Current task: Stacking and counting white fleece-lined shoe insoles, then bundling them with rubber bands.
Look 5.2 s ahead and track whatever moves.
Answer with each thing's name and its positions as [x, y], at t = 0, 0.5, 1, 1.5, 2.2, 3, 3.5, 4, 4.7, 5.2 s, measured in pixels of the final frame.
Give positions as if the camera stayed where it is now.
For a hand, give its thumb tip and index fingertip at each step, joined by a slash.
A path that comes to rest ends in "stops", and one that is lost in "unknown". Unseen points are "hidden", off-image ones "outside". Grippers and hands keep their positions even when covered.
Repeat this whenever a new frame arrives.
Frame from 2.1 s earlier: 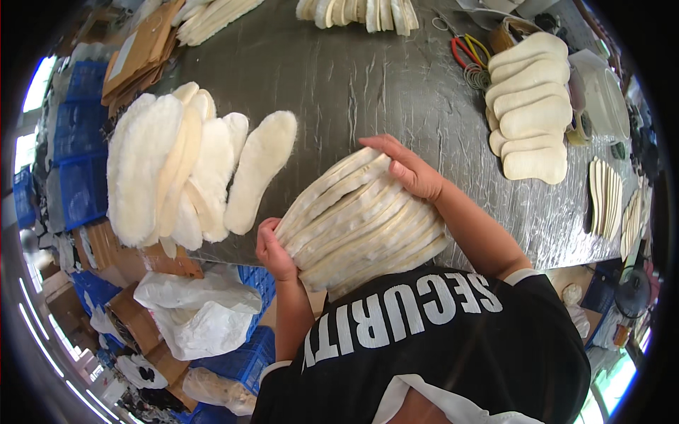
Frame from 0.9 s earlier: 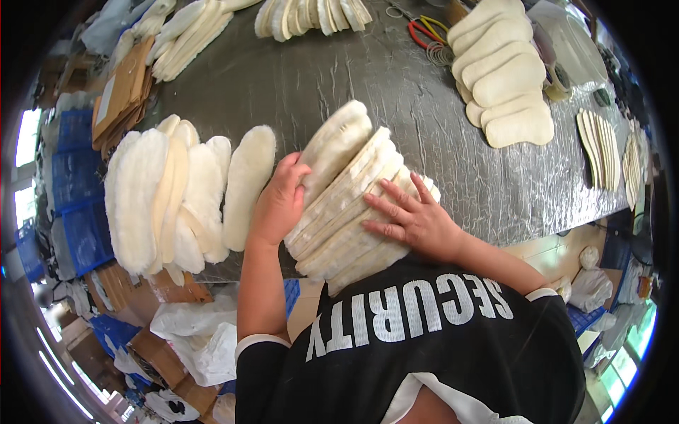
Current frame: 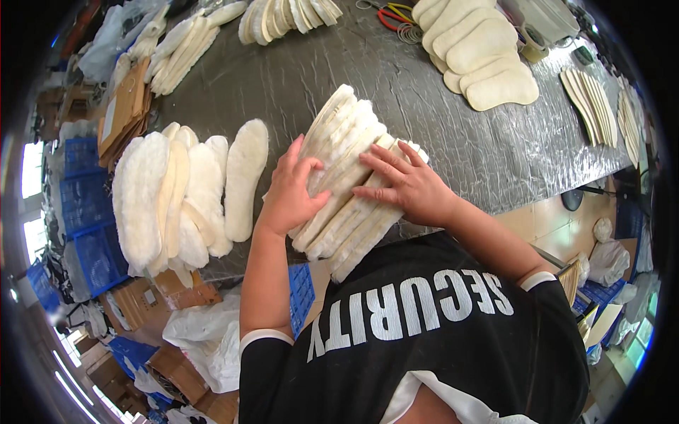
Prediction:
bundle of white fleece insoles: [350, 189] [350, 186] [351, 183] [351, 187] [348, 181] [342, 195] [347, 176] [362, 182] [387, 175] [411, 172]
left hand: [331, 197]/[317, 168] [347, 209]/[320, 160] [336, 192]/[299, 138] [293, 183]/[290, 166] [276, 210]/[268, 203] [258, 218]/[258, 214] [310, 206]/[283, 183] [325, 199]/[323, 180] [363, 85]/[362, 87] [389, 37]/[386, 38]
right hand: [397, 199]/[354, 191] [397, 197]/[354, 181] [407, 216]/[379, 174] [405, 151]/[374, 105] [344, 121]/[323, 106] [334, 125]/[319, 113] [356, 203]/[315, 192] [366, 222]/[332, 212] [404, 190]/[390, 140] [393, 188]/[380, 147]

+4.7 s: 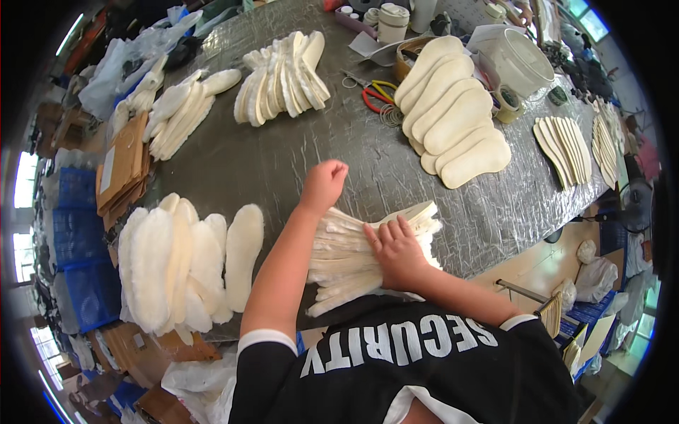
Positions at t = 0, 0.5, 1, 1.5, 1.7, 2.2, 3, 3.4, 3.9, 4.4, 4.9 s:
bundle of white fleece insoles: [366, 257] [387, 253] [363, 248] [372, 240] [383, 249] [374, 260] [383, 255] [377, 257] [379, 256] [376, 254] [369, 260]
rubber band: hidden hidden hidden hidden hidden hidden [318, 216] [306, 214] [302, 223] [298, 220] [285, 229]
left hand: [344, 172]/[343, 172] [368, 112]/[365, 113] [324, 169]/[328, 168] [346, 240]/[334, 233] [366, 269]/[358, 258] [288, 270]/[298, 256] [296, 227]/[325, 204] [280, 233]/[314, 206] [284, 251]/[313, 216] [278, 241]/[306, 211] [267, 243]/[293, 215]
right hand: [382, 269]/[368, 226] [372, 268]/[359, 233] [371, 265]/[336, 237] [404, 217]/[414, 196] [385, 243]/[394, 201] [383, 226]/[382, 211] [426, 219]/[423, 203] [443, 222]/[420, 208] [468, 248]/[449, 213] [452, 274]/[441, 234] [346, 237]/[352, 199]

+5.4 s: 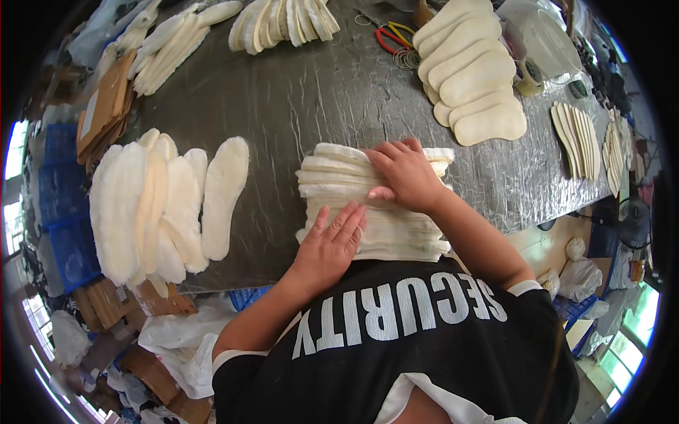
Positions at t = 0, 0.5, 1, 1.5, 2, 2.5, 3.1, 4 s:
bundle of white fleece insoles: [371, 204] [375, 201] [374, 205] [368, 215] [370, 213] [352, 242] [316, 244] [322, 200]
rubber band: [321, 189] [367, 216] [335, 189] [301, 161] hidden hidden hidden hidden
left hand: [348, 245]/[357, 223] [356, 228]/[365, 199] [268, 187]/[268, 183] [297, 168]/[291, 155] [339, 229]/[348, 188] [323, 298]/[316, 279] [333, 270]/[320, 255] [303, 215]/[281, 203]
right hand: [365, 203]/[367, 152] [375, 245]/[370, 167] [389, 237]/[366, 176] [390, 247]/[355, 195] [394, 240]/[347, 211] [382, 268]/[323, 259] [334, 257]/[271, 230] [339, 168]/[327, 138]

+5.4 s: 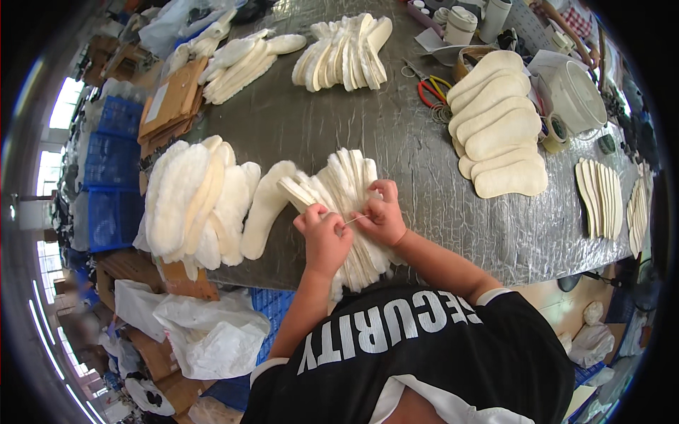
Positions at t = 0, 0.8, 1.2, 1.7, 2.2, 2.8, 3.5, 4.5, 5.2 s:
bundle of white fleece insoles: [346, 217] [351, 223] [353, 209] [334, 27] [339, 41] stops
rubber band: [353, 219] [352, 228] [352, 203] hidden hidden hidden hidden hidden hidden
white fleece insole: [265, 208] [265, 208] [265, 208] [265, 208] [265, 208] [297, 211] [317, 233] hidden hidden
small stack of fleece insoles: hidden hidden hidden hidden hidden hidden hidden [305, 243] [351, 257]
left hand: [335, 227]/[335, 224] [327, 236]/[319, 240] [342, 230]/[326, 204] [308, 32]/[303, 21] [305, 110]/[297, 102] [287, 244]/[271, 225] [286, 245]/[288, 233] [179, 207]/[162, 200] [276, 238]/[269, 222]
right hand: [354, 217]/[366, 213] [375, 221]/[387, 214] [373, 230]/[380, 193] [357, 20]/[367, 17] [407, 83]/[406, 79] [313, 230]/[286, 212] [309, 253]/[308, 250] [313, 252]/[308, 249] [349, 272]/[345, 268]

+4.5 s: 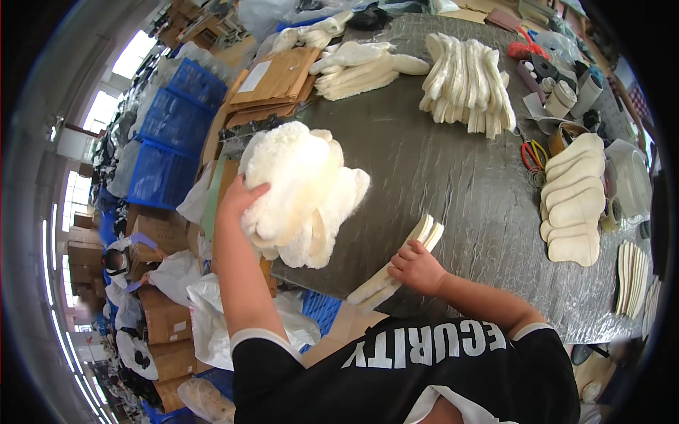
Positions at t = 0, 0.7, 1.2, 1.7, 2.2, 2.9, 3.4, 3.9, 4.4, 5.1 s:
small stack of fleece insoles: [395, 265] [434, 289] [445, 287] [437, 285] [432, 283] [430, 276] stops
white fleece insole: hidden [423, 244] [418, 243] [435, 266] hidden hidden hidden hidden hidden hidden
white fleece insole: hidden [395, 211] [380, 218] [380, 218] [380, 218] [380, 218] [380, 218] [380, 218] [371, 216] [389, 224]
left hand: [269, 189]/[246, 176] [371, 253]/[371, 236] [402, 291]/[411, 278] [398, 281]/[405, 273] [350, 222]/[341, 211] [381, 256]/[379, 244] [401, 267]/[406, 252] [398, 280]/[401, 259] [361, 235]/[351, 226] [367, 253]/[365, 227]
right hand: [400, 276]/[396, 271] [429, 302]/[426, 298] [431, 301]/[426, 286] [430, 298]/[428, 289] [427, 294]/[426, 289] [426, 294]/[418, 287] [422, 294]/[414, 286] [425, 294]/[421, 284] [424, 285]/[408, 268] [426, 287]/[411, 271]

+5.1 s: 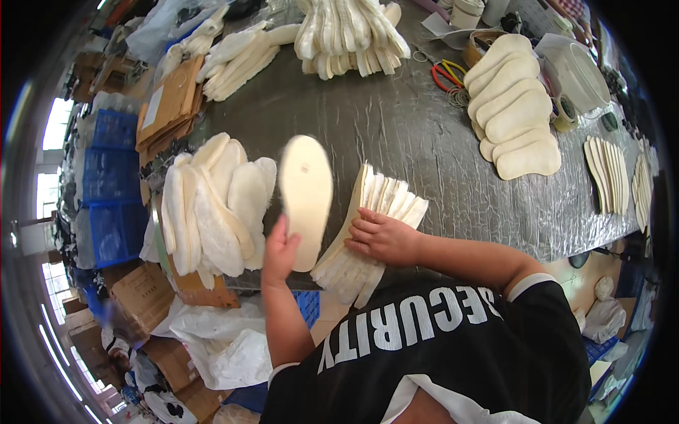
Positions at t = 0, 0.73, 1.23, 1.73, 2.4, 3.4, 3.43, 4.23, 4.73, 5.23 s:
white fleece insole: [304, 201] [345, 211] hidden hidden hidden hidden hidden hidden hidden hidden
white fleece insole: hidden [219, 220] [219, 220] [210, 216] [333, 227] [344, 225] [344, 224] hidden hidden hidden
white fleece insole: hidden hidden hidden hidden [279, 192] [280, 201] [280, 200] [345, 220] hidden hidden
white fleece insole: hidden [242, 216] [242, 216] [242, 216] [242, 216] [242, 216] [242, 216] [242, 216] [312, 193] [347, 216]
left hand: [298, 236]/[289, 211] [347, 238]/[349, 212] [304, 217]/[296, 207] [220, 223]/[198, 220] [315, 246]/[315, 229] [288, 209]/[292, 184] [289, 206]/[290, 182] [342, 222]/[342, 217] [303, 225]/[298, 213] [351, 252]/[334, 211]
right hand: [371, 250]/[349, 239] [372, 252]/[349, 240] [381, 248]/[345, 227] [380, 248]/[347, 227] [385, 256]/[364, 241] [385, 258]/[361, 239] [386, 259]/[362, 240] [388, 256]/[348, 232] [387, 258]/[349, 234] [389, 265]/[369, 247]

